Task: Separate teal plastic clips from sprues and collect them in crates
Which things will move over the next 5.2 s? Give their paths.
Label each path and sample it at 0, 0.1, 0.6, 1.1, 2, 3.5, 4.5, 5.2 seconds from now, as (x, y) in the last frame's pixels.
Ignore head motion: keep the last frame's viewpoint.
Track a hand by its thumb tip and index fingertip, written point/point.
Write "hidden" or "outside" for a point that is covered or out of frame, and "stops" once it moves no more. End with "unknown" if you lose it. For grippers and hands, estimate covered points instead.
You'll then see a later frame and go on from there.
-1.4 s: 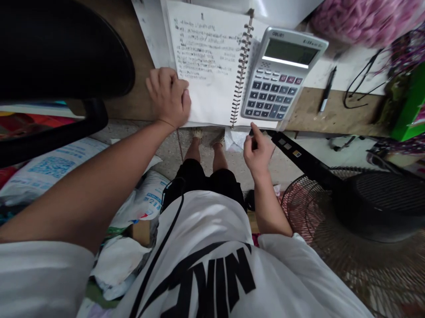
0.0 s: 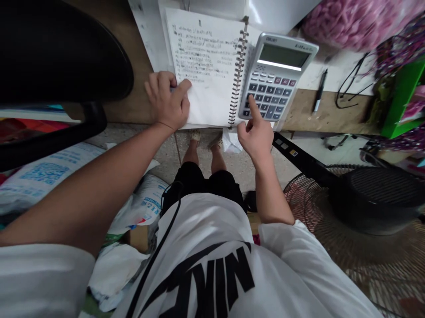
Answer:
right hand: (242, 123)/(246, 97) (245, 125)/(248, 100) (251, 142)/(257, 120) (245, 132)/(250, 104) (257, 138)/(266, 111) (239, 135)/(241, 105) (251, 138)/(255, 111) (260, 140)/(270, 117)

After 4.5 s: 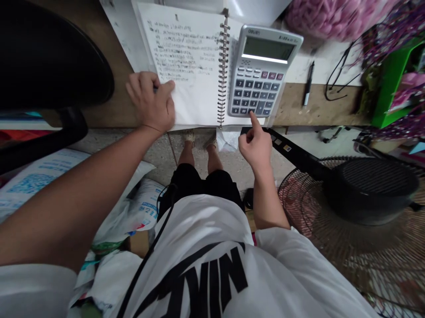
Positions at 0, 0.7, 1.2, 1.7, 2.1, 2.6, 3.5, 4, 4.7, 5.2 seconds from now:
left hand: (172, 100)/(172, 85) (170, 100)/(171, 86) (168, 102)/(169, 86) (166, 103)/(167, 87) (165, 103)/(166, 87) (166, 103)/(168, 87) (169, 100)/(167, 86) (171, 100)/(168, 87) (168, 101)/(167, 88) (166, 101)/(164, 86)
right hand: (244, 136)/(247, 108) (253, 137)/(261, 113) (256, 127)/(262, 105) (253, 116)/(274, 93) (252, 101)/(266, 77) (249, 114)/(254, 94) (228, 127)/(227, 111) (242, 127)/(243, 113) (257, 131)/(258, 116) (298, 94)/(303, 87)

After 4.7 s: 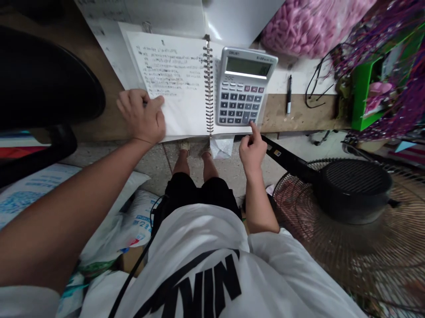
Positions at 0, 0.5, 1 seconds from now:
black pen with white label: (289, 94) (286, 92) (293, 106)
right hand: (248, 139)/(248, 124) (283, 102)/(287, 96) (297, 106)/(298, 88)

